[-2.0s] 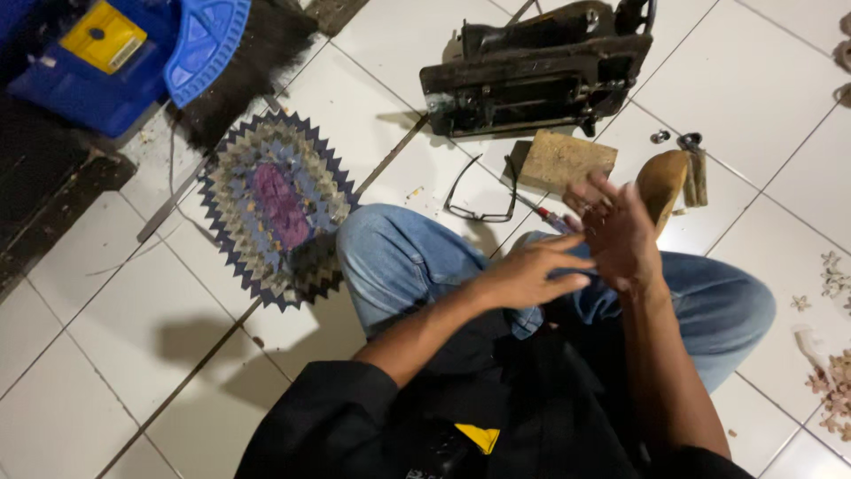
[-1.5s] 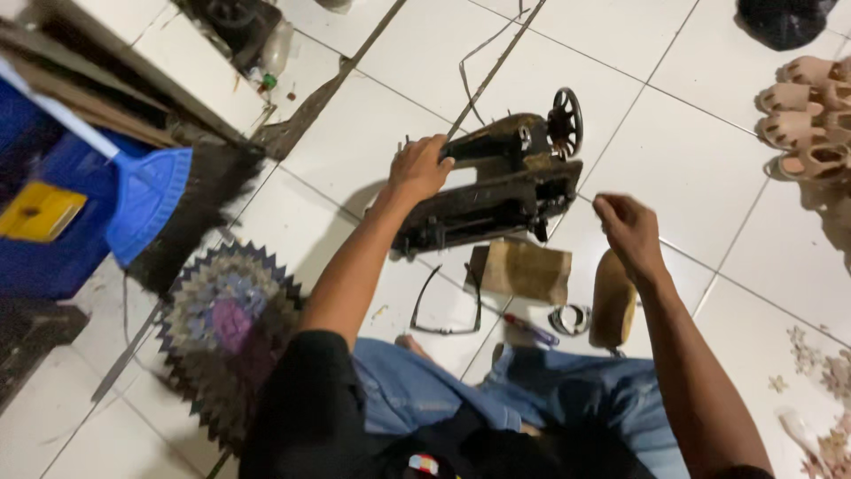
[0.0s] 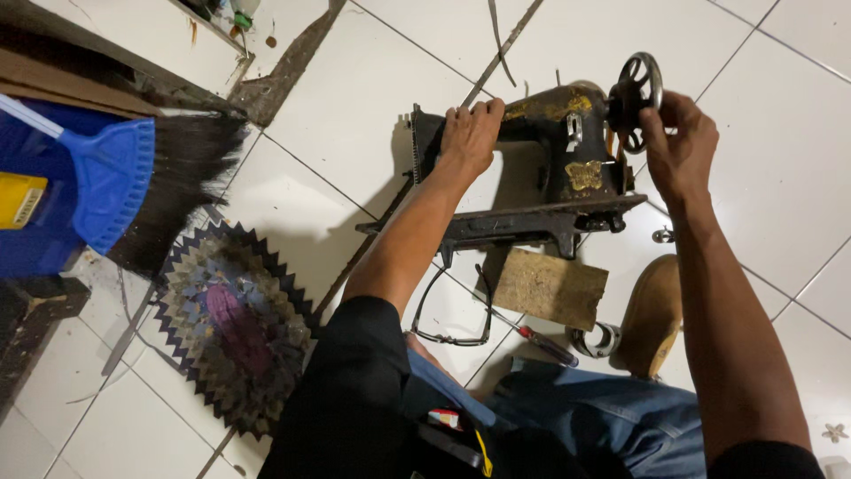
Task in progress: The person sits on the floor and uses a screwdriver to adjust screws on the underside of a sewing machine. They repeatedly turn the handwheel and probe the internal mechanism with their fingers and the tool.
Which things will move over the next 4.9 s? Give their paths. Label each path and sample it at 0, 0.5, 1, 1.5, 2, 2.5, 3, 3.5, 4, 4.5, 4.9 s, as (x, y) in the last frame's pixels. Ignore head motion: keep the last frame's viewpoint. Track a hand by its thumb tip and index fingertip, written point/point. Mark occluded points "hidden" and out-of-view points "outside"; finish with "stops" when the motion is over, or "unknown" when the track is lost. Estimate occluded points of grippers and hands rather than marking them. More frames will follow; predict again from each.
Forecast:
black sewing machine with handwheel: (539, 173) (538, 176) (541, 177) (536, 174) (539, 175) (538, 178) (537, 167) (517, 172) (527, 177) (535, 171) (542, 165)
left hand: (477, 147)/(491, 109) (480, 148)/(492, 111) (479, 149)/(491, 112) (478, 149)/(489, 115) (477, 148)/(491, 115) (479, 154)/(491, 119) (491, 146)/(506, 104) (372, 190)/(370, 173) (395, 212)/(400, 200) (403, 226)/(407, 211) (404, 234)/(410, 221)
right hand: (642, 109)/(656, 91) (638, 130)/(649, 117) (634, 143)/(662, 119) (647, 113)/(663, 95) (646, 115)/(649, 101) (653, 94)/(652, 109) (654, 108)/(649, 126) (639, 163)/(641, 143) (668, 168)/(652, 165) (682, 150)/(656, 156) (661, 82)/(665, 74)

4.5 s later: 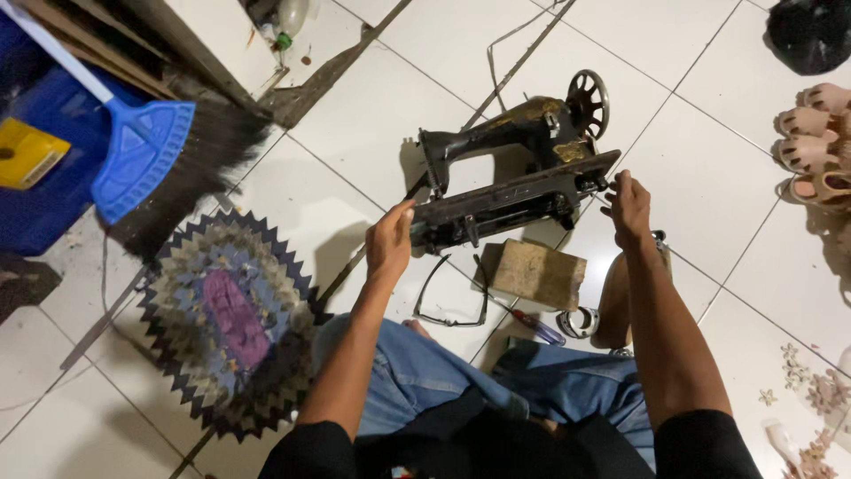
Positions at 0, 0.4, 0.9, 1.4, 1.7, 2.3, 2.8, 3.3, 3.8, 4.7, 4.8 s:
black sewing machine with handwheel: (519, 173) (523, 171) (516, 166) (516, 166) (516, 166) (521, 168) (539, 173) (546, 171) (511, 166) (506, 176) (506, 176)
red and purple handled screwdriver: (532, 323) (532, 323) (532, 323) (532, 323) (532, 323) (532, 323) (532, 323) (532, 323) (532, 323) (527, 304) (540, 297)
left hand: (409, 211)/(410, 201) (411, 215)/(414, 207) (381, 239)/(383, 240) (365, 379)/(381, 372) (321, 377)/(322, 377) (413, 215)/(411, 196) (412, 218)/(414, 210) (415, 216)/(419, 205) (415, 211)/(405, 191) (394, 233)/(372, 209) (394, 237)/(371, 212)
right hand: (627, 161)/(607, 171) (608, 116)/(610, 114) (631, 116)/(632, 109) (672, 252)/(672, 246) (637, 239)/(641, 234) (624, 169)/(635, 163) (609, 109)/(605, 109) (630, 98)/(625, 96) (562, 314)/(563, 295) (532, 322)/(539, 308) (541, 318)/(549, 307)

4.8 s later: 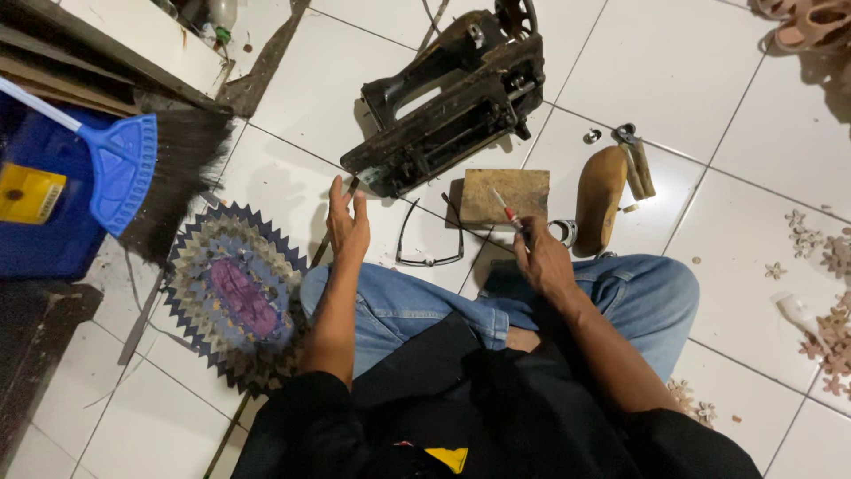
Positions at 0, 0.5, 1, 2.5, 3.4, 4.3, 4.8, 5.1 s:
red and purple handled screwdriver: (512, 218) (521, 212) (521, 211) (461, 172) outside (578, 40) (461, 182) (441, 159)
left hand: (361, 192)/(336, 174) (379, 205)/(368, 181) (451, 180)/(418, 134) (392, 202)/(377, 185) (351, 177)/(361, 171) (345, 177)/(360, 169) (376, 188)/(378, 181) (433, 177)/(423, 158)
right hand: (519, 239)/(527, 226) (529, 224)/(537, 221) (529, 225)/(537, 225) (470, 190)/(479, 184) (531, 17)/(534, 20) (565, 55)/(571, 61) (474, 193)/(473, 176) (449, 164)/(445, 153)

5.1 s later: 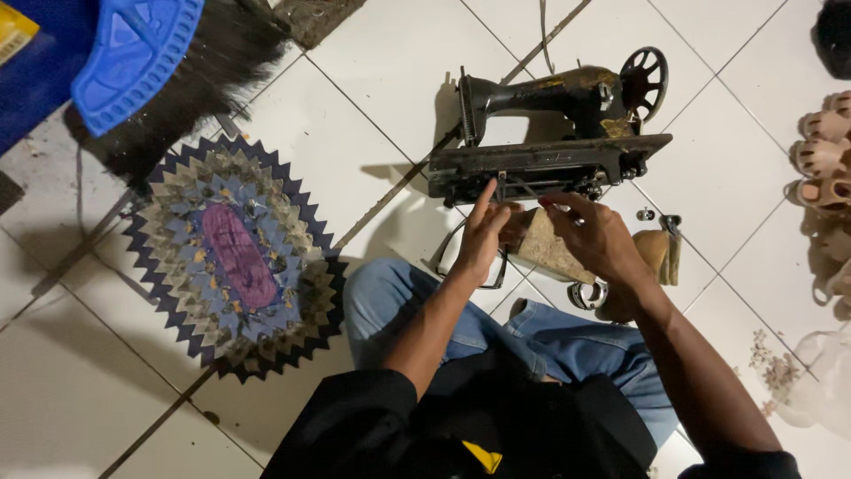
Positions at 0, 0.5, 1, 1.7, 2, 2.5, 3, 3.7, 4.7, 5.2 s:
red and purple handled screwdriver: (543, 201) (536, 196) (534, 195) (533, 195) (526, 192) hidden hidden hidden (567, 280) (553, 294)
left hand: (505, 205)/(495, 178) (516, 208)/(501, 179) (520, 209)/(506, 181) (523, 212)/(506, 179) (517, 207)/(519, 187) (541, 192)/(556, 192) (545, 200)/(565, 205) (532, 189)/(546, 198) (556, 276)/(557, 282) (476, 226)/(462, 202)
right hand: (552, 211)/(546, 195) (549, 211)/(542, 193) (546, 201)/(539, 188) (548, 205)/(539, 194) (546, 192)/(550, 200) (557, 201)/(549, 178) (559, 214)/(552, 192) (551, 198)/(546, 188) (565, 300)/(569, 288) (551, 315)/(557, 301)

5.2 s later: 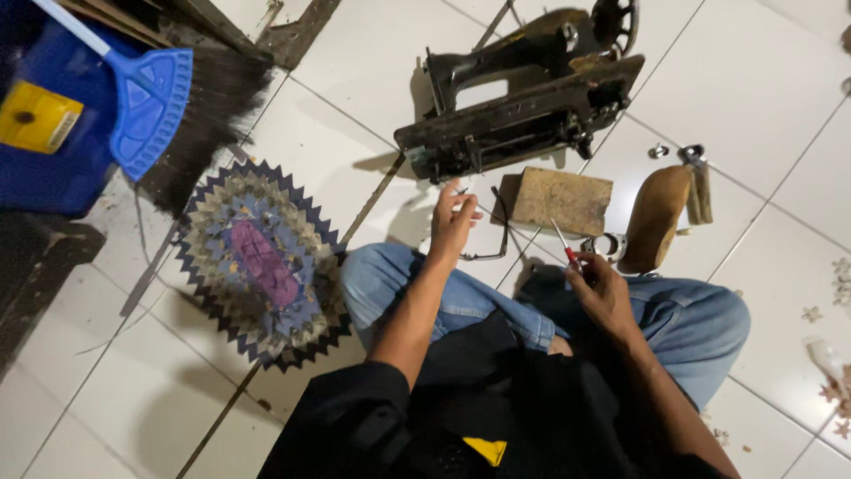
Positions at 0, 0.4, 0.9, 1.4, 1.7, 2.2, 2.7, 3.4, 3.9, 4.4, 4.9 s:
black sewing machine with handwheel: (521, 96) (521, 96) (521, 96) (538, 91) (541, 93) (532, 92) (524, 91) stops
red and purple handled screwdriver: (570, 253) (566, 257) (703, 148) outside (684, 36) (670, 30) (685, 7) (701, 9) (693, 14) (701, 5) (697, 16)
left hand: (473, 196)/(459, 176) (459, 180)/(453, 170) (472, 165)/(471, 154) (482, 179)/(485, 169) (479, 188)/(481, 171) (470, 188)/(475, 176) (472, 184)/(479, 170) (488, 168)/(487, 153) (470, 166)/(479, 172) (458, 163)/(479, 164) (450, 170)/(476, 169)
right hand: (570, 274)/(577, 260) (565, 274)/(573, 260) (677, 154)/(669, 157) (660, 13)/(664, 12) (656, 50)/(659, 42) (649, 36)/(650, 30) (662, 32)/(665, 27) (672, 37)/(684, 34) (666, 44)/(674, 44) (676, 26)/(677, 21) (670, 41)/(673, 36)

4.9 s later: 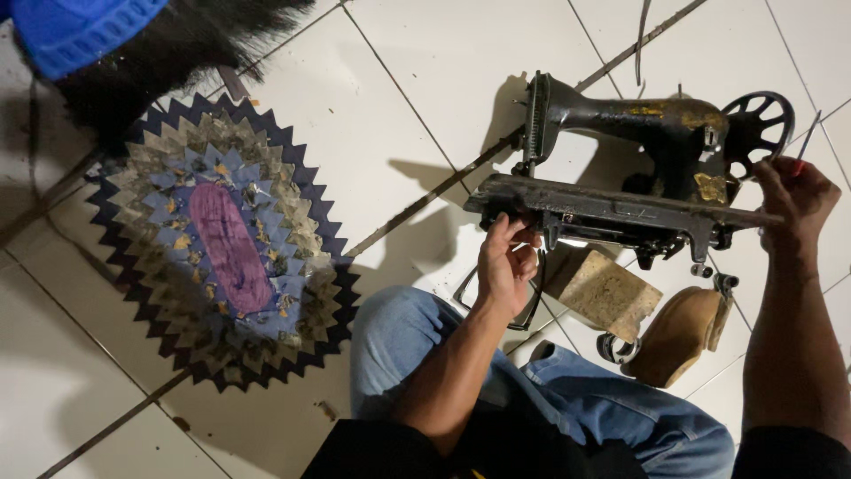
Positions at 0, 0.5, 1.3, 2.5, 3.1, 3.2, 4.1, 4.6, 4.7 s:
left hand: (501, 215)/(528, 223) (510, 219)/(539, 223) (508, 221)/(538, 229) (507, 223)/(542, 231) (505, 228)/(538, 235) (505, 227)/(541, 233) (521, 232)/(562, 239) (528, 234)/(557, 261) (522, 234)/(553, 262)
right hand: (761, 172)/(764, 167) (769, 169)/(775, 167) (771, 175)/(780, 169) (753, 179)/(762, 178) (754, 183)/(755, 183) (756, 182)/(757, 178) (780, 181)/(782, 178) (771, 178)/(775, 181) (765, 184)/(766, 188)

